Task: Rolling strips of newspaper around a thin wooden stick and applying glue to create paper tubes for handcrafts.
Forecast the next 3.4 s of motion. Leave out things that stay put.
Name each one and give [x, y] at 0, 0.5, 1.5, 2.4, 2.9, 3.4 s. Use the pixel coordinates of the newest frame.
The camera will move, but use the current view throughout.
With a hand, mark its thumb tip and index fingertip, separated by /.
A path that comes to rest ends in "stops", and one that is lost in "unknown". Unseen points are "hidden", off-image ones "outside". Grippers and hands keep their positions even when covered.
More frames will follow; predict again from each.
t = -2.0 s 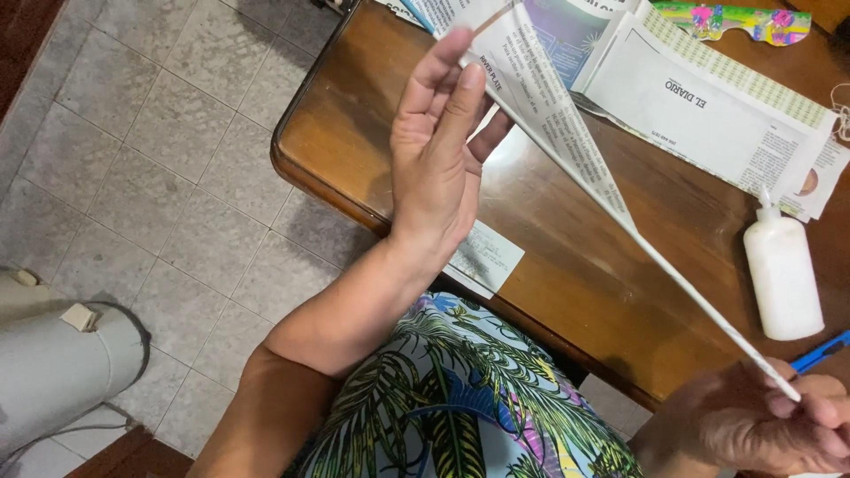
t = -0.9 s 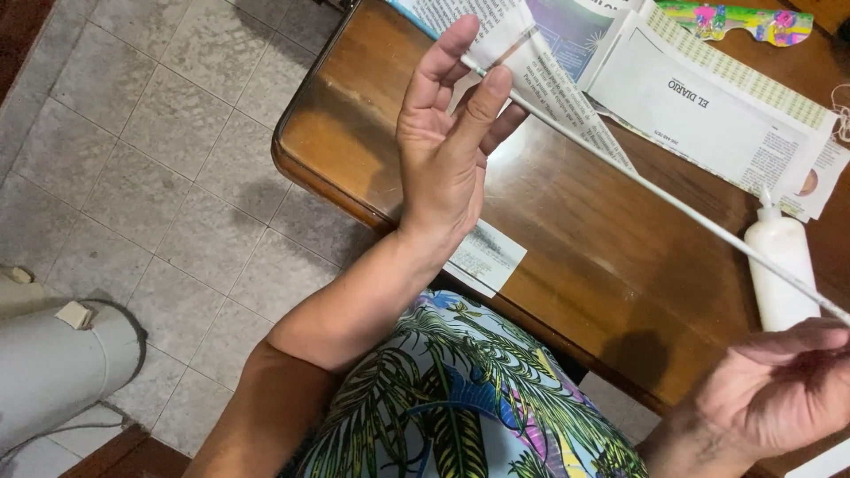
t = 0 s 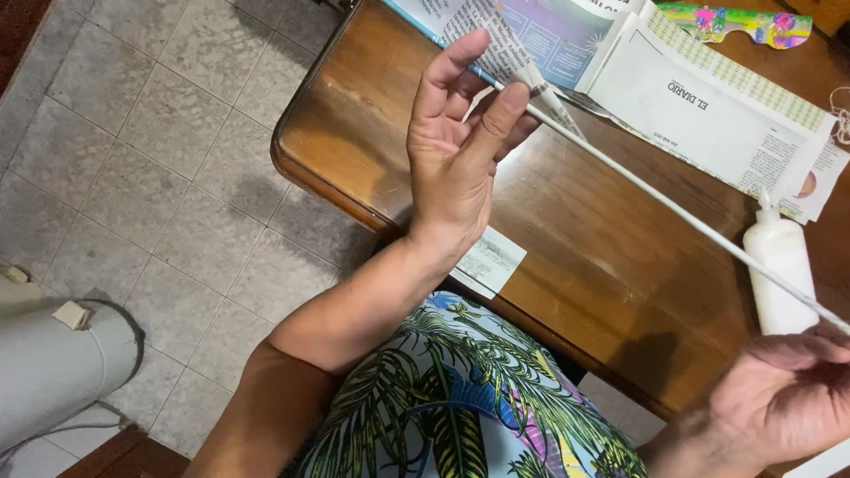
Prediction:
rolled newspaper tube: [564, 133] [565, 133] [562, 141] [566, 155] [552, 159] [568, 156]
left hand: [518, 98]/[482, 40] [521, 103]/[480, 58] [484, 85]/[455, 89] [470, 85]/[474, 70] [456, 76]/[453, 63] [466, 72]/[475, 68]
right hand: outside outside [846, 351]/outside [834, 345]/outside outside/[847, 431] outside/[849, 426]

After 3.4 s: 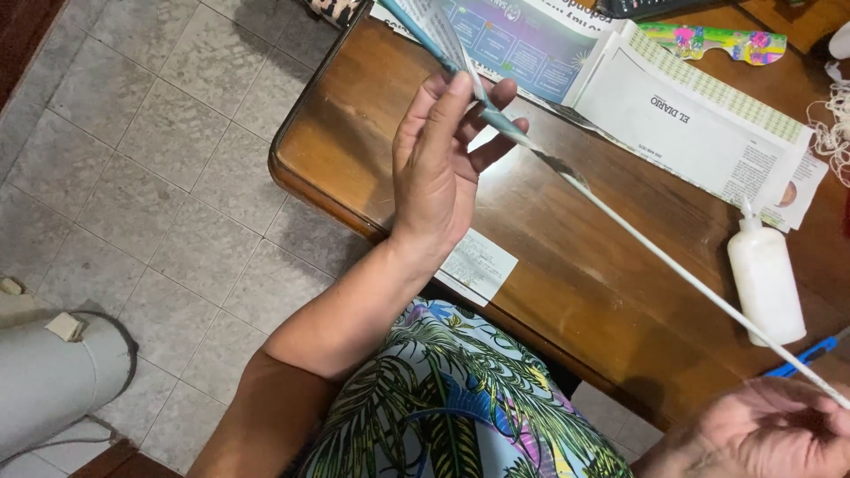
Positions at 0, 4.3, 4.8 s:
rolled newspaper tube: [558, 167] [599, 172] [603, 194]
left hand: [459, 89]/[467, 85] [485, 98]/[492, 97] [492, 98]/[507, 91]
right hand: outside/[838, 429] outside outside

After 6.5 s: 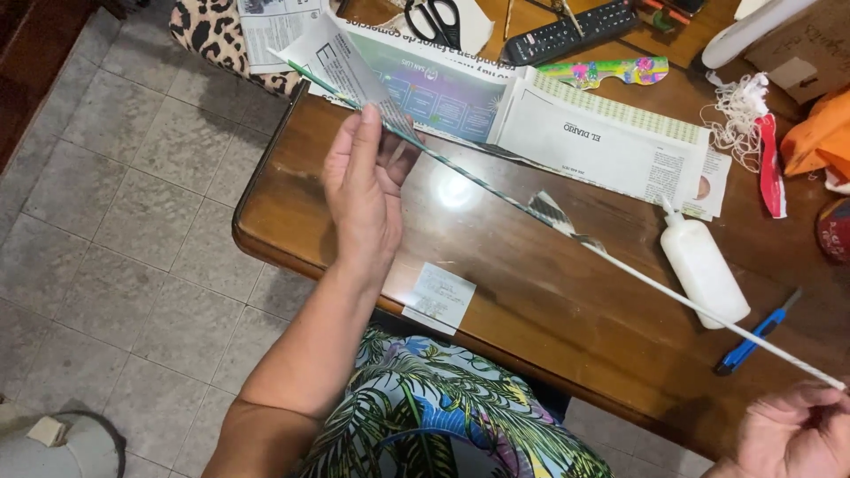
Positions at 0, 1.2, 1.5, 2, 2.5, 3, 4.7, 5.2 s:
rolled newspaper tube: [551, 220] [569, 240] [572, 250] [579, 236] [582, 244] [574, 248] [490, 315] [494, 322]
left hand: [371, 118]/[377, 114] [404, 124]/[420, 126] [406, 127]/[419, 128] [403, 130]/[396, 132] [404, 132]/[402, 133] [400, 139]/[413, 133] [479, 228]/[470, 221] [486, 233]/[478, 218]

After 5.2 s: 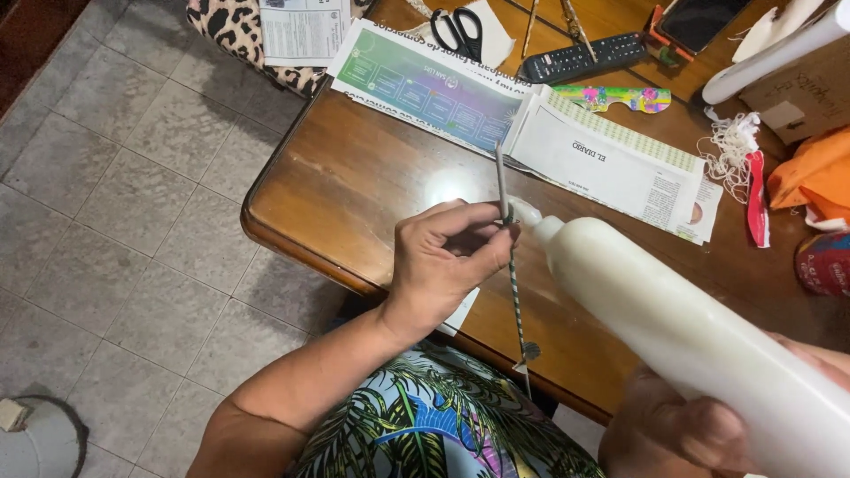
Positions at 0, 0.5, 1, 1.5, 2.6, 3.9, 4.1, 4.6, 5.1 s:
rolled newspaper tube: [519, 319] [520, 317] [525, 319] [529, 319] [515, 294] [502, 254] [490, 254] [484, 257] [478, 265]
white glue bottle: hidden [701, 341] [706, 251] [657, 227] [646, 237] [651, 264] stops
left hand: [518, 235]/[510, 220] [516, 237]/[512, 217] [518, 234]/[509, 211] [525, 244]/[529, 203] [437, 166]/[435, 163] [357, 142]/[368, 138] [362, 143]/[371, 139] [377, 155]/[388, 145] [359, 147]/[364, 134]

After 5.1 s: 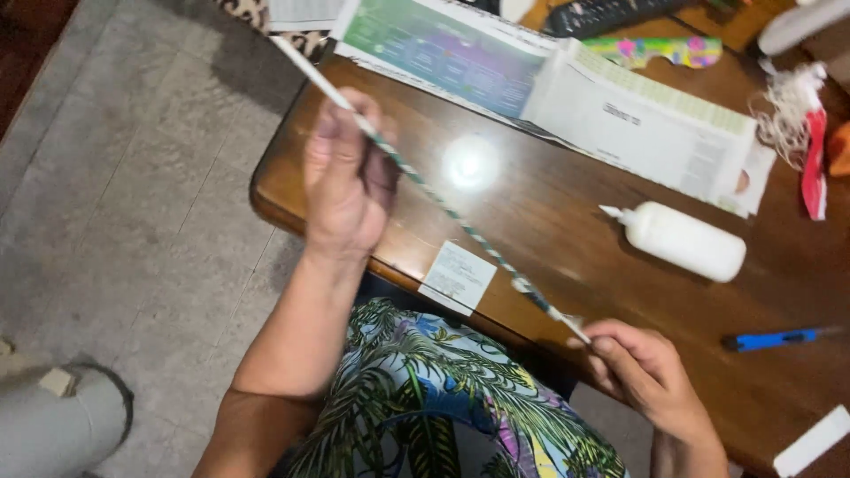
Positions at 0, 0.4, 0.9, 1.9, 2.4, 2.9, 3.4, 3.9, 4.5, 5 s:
rolled newspaper tube: [489, 250] [481, 226] [474, 173] [404, 131] [215, 80] [489, 190] [509, 178] [517, 186] [517, 180] [528, 186]
thin wooden stick: hidden hidden hidden hidden [649, 287] [655, 271] stops
white glue bottle: [684, 242] [684, 242] [684, 242] [684, 242] [684, 242] [684, 242] [684, 242] [663, 229] [725, 349] [701, 322]
left hand: [352, 124]/[357, 109] [502, 229]/[521, 210] [482, 175]/[494, 157] [397, 112]/[404, 118] [165, 60]/[167, 58] [491, 176]/[483, 178] [504, 191]/[478, 183] [527, 213]/[517, 168] [530, 207]/[517, 160] [539, 214]/[530, 166]
right hand: [600, 344]/[574, 345] [583, 321]/[556, 322] [593, 337]/[574, 316] [660, 339]/[653, 329] [732, 362]/[734, 350] [557, 296]/[581, 268] [594, 282]/[589, 263] [673, 265]/[697, 221] [767, 377]/[825, 366] [683, 346]/[792, 348]

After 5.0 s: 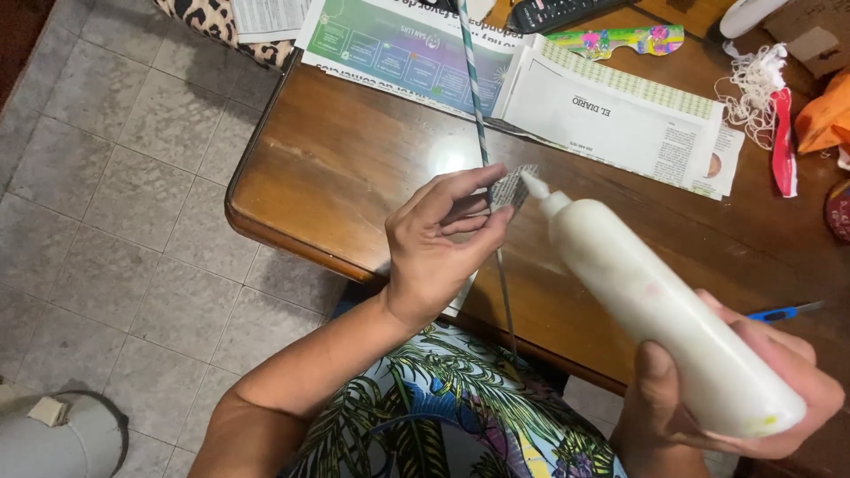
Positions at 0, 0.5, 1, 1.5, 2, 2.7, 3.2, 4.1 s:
rolled newspaper tube: [495, 189] [499, 186] [490, 181] [489, 180] [488, 180] [481, 178] [486, 175] [515, 191]
white glue bottle: [671, 316] [678, 319] [656, 346] [647, 335] [642, 344] [640, 257] [587, 227] [587, 227]
left hand: [509, 215]/[495, 168] [511, 214]/[494, 163] [500, 206]/[482, 154] [497, 202]/[483, 153] [497, 198]/[481, 149] [490, 198]/[473, 148] [491, 187]/[456, 155] [519, 222]/[488, 172]
right hand: [655, 341]/[759, 337] [659, 339]/[763, 336] [642, 370]/[740, 357] [632, 359]/[726, 351] [631, 364]/[714, 351] [688, 277]/[716, 256] [531, 311]/[547, 296] [510, 288]/[522, 183]

